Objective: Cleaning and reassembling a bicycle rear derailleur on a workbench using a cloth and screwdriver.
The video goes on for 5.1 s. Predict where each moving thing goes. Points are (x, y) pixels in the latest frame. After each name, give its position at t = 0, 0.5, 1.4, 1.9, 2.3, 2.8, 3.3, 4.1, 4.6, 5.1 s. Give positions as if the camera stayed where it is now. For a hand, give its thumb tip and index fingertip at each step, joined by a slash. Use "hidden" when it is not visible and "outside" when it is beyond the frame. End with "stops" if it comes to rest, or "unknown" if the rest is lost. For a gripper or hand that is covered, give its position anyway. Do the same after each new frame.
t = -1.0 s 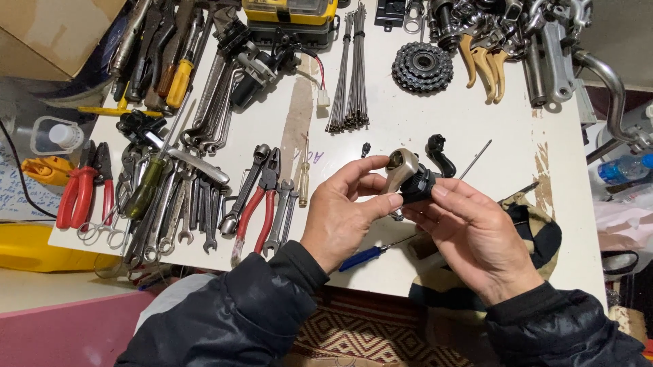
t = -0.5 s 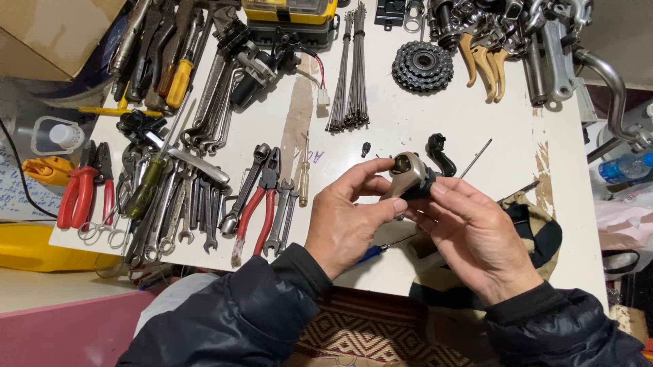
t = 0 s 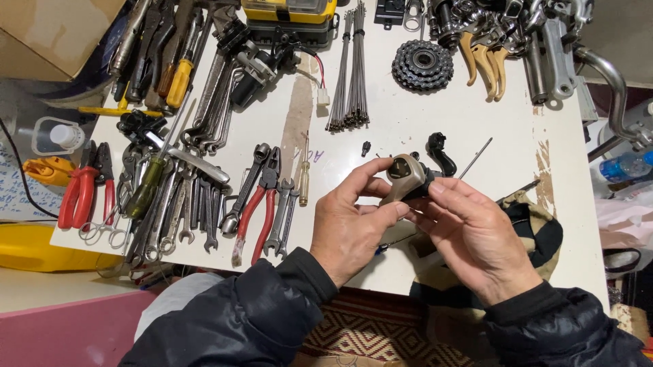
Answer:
silver and black bicycle component housing: (411, 178) (409, 181) (411, 185) (410, 185) (410, 187) (411, 187) (412, 189) (411, 195) (414, 204) (417, 210)
left hand: (403, 207)/(393, 162) (406, 212)/(391, 159) (406, 219)/(402, 163) (404, 218)/(400, 163) (404, 219)/(402, 165) (401, 217)/(400, 163) (406, 219)/(404, 166) (407, 222)/(405, 172) (410, 225)/(416, 183) (409, 214)/(425, 190)
right hand: (435, 188)/(430, 186) (433, 191)/(429, 188) (436, 194)/(430, 191) (434, 193)/(426, 190) (434, 191)/(427, 191) (432, 194)/(428, 194) (433, 195)/(428, 192) (430, 190)/(433, 167) (432, 195)/(423, 179) (435, 190)/(428, 189)

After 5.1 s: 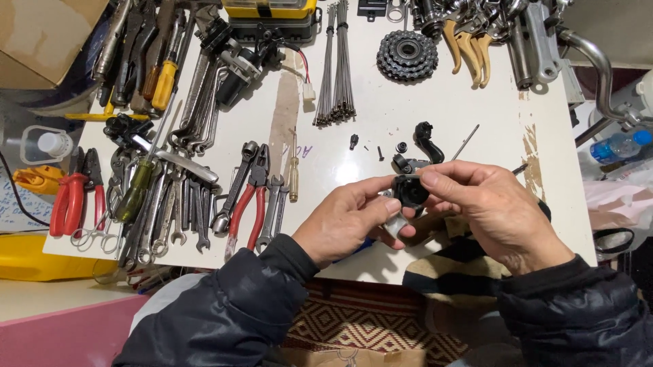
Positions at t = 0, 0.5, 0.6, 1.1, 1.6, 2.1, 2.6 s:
silver and black bicycle component housing: (405, 199) (407, 200) (403, 201) (402, 199) (396, 194) (397, 197) (388, 182)
left hand: (397, 204)/(413, 179) (399, 199)/(416, 178) (396, 194)/(407, 174) (395, 194)/(408, 174) (389, 187)/(406, 174) (391, 190)/(407, 182) (381, 177)/(394, 163)
right hand: (422, 178)/(415, 178) (422, 176)/(415, 183) (419, 179)/(411, 184) (419, 174)/(412, 186) (416, 188)/(407, 177) (412, 189)/(410, 189) (405, 177)/(400, 170)

